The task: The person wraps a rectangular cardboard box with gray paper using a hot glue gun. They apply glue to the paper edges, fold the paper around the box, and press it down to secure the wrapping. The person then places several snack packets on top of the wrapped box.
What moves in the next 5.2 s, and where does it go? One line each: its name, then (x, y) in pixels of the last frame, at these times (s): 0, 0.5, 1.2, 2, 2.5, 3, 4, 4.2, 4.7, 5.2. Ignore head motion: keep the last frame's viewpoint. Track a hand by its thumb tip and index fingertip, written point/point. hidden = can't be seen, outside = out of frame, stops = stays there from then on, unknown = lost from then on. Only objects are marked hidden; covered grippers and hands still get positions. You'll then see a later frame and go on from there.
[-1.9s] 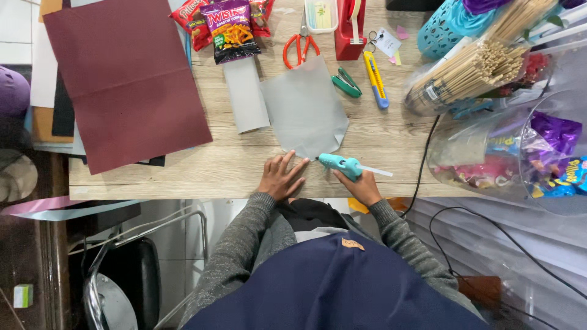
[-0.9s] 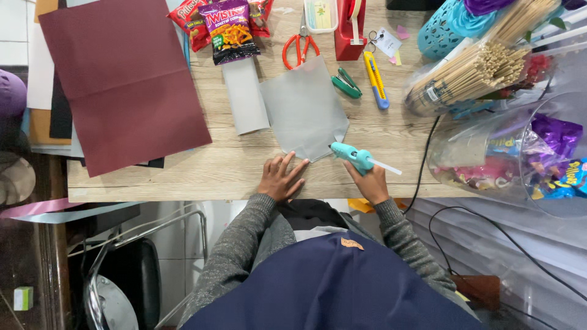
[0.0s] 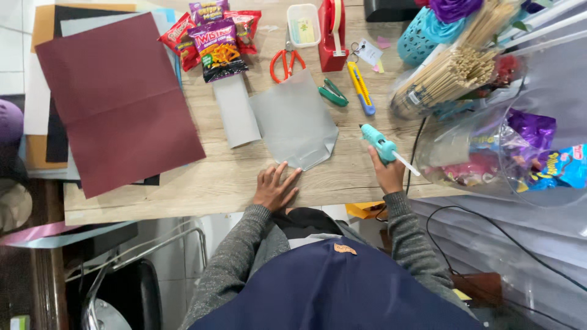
teal hot glue gun: (380, 145) (334, 153) (364, 143) (375, 148) stops
gray paper sheet with folded corners: (294, 121) (294, 121) (294, 121) (294, 121) (294, 121) (270, 133) (252, 100) stops
gray wrapped box with snack packets attached: (224, 67) (224, 67) (224, 67) (223, 66) (217, 68) (156, 89) (160, 90) (160, 90) (163, 91) (242, 125)
left hand: (297, 188)/(300, 170) (296, 188)/(300, 171) (295, 188)/(300, 171) (273, 153)/(255, 143) (239, 131)/(213, 107) (184, 152)/(158, 133) (227, 125)/(222, 110) (206, 129)/(194, 110) (189, 145)/(151, 129) (239, 187)/(224, 158)
right hand: (366, 147)/(375, 152) (326, 157)/(340, 168) (351, 145)/(362, 152) (354, 173)/(340, 154) (326, 135)/(336, 122) (305, 135)/(309, 128) (284, 106)/(289, 101) (278, 101)/(287, 95) (176, 141)/(183, 128) (250, 175)/(261, 156)

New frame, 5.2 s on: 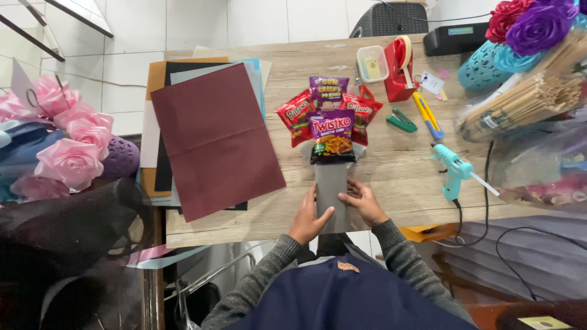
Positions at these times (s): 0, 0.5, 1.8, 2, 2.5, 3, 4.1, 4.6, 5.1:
gray paper sheet with folded corners: (334, 138) hidden (340, 133) (330, 123) (306, 115) (311, 112) stops
gray wrapped box with snack packets attached: (333, 151) (345, 172) (389, 140) (406, 133) (361, 139) (330, 137) stops
left hand: (333, 208)/(316, 181) (347, 224)/(332, 204) (321, 134)/(326, 121) (307, 133)/(310, 119) (290, 134)/(292, 115) (337, 180)/(318, 160) (335, 175)/(317, 156) stops
right hand: (336, 197)/(342, 179) (352, 214)/(354, 198) (389, 188)/(388, 172) (403, 184)/(404, 168) (370, 183)/(369, 169) (346, 177)/(345, 162) stops

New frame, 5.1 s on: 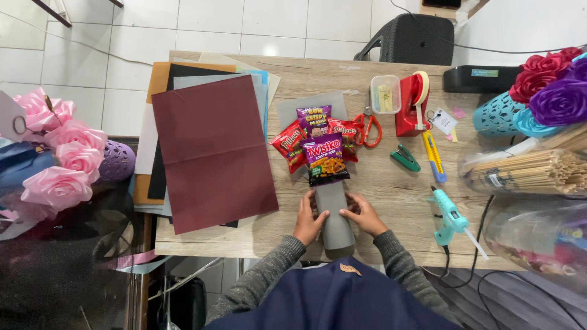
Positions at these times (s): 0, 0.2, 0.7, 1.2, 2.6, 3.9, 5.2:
left hand: (327, 211)/(313, 189) (327, 211)/(313, 190) (321, 212)/(313, 188) (332, 202)/(324, 178) (309, 146)/(303, 125) (308, 199)/(309, 175) (327, 205)/(310, 183)
right hand: (339, 211)/(344, 192) (330, 201)/(351, 172) (316, 202)/(332, 179) (320, 202)/(333, 178) (314, 210)/(330, 176) (317, 213)/(333, 184) (351, 162)/(353, 161)

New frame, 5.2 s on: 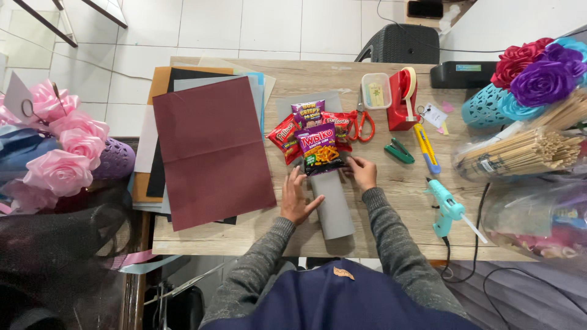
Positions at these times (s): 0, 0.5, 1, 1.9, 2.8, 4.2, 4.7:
gray wrapped box with snack packets attached: (323, 160) (323, 158) (324, 158) (320, 154) (345, 143) (318, 152) (319, 153)
left hand: (323, 197)/(305, 175) (332, 199)/(320, 169) (328, 198)/(320, 168) (301, 186)/(298, 166) stops
right hand: (346, 157)/(347, 157) (341, 158)/(342, 160) (342, 156)/(345, 154) (307, 205)/(332, 172) (332, 197)/(353, 163) (312, 202)/(329, 171) (312, 203)/(329, 173)

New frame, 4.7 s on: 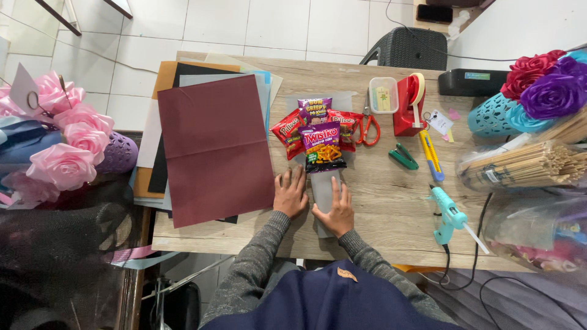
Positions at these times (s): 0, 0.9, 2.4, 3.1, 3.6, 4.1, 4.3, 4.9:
left hand: (304, 193)/(306, 169) (306, 191)/(307, 166) (307, 193)/(306, 167) (324, 187)/(328, 165) (320, 186)/(313, 163) (322, 184)/(300, 172) (324, 182)/(297, 172) (326, 179)/(315, 168)
right hand: (315, 207)/(334, 177) (317, 210)/(336, 180) (315, 208)/(335, 178) (315, 213)/(326, 169) (326, 203)/(335, 169) (334, 177)/(340, 170) stops

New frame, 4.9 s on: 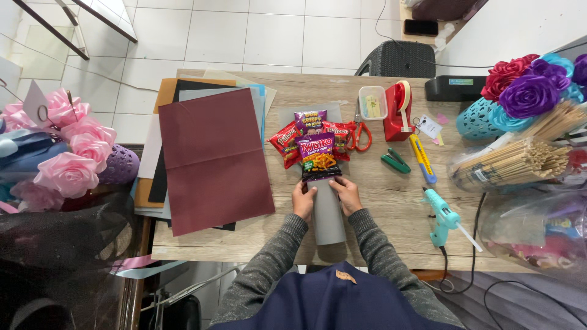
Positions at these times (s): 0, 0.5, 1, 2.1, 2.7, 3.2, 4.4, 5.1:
teal hot glue gun: (444, 216) (444, 216) (444, 216) (444, 216) (444, 216) (449, 212) (390, 186) (387, 185)
left hand: (320, 184)/(310, 174) (318, 184)/(308, 174) (316, 184)/(308, 174) (306, 186)/(289, 175) (333, 213)/(322, 189) (354, 225)/(347, 199) (364, 215)/(350, 195) (365, 215)/(350, 195)
right hand: (327, 180)/(331, 175) (327, 180)/(332, 175) (326, 178)/(330, 176) (337, 192)/(340, 171) (364, 203)/(362, 187) (431, 223)/(459, 214) (381, 195)/(383, 197) (378, 193)/(381, 196)

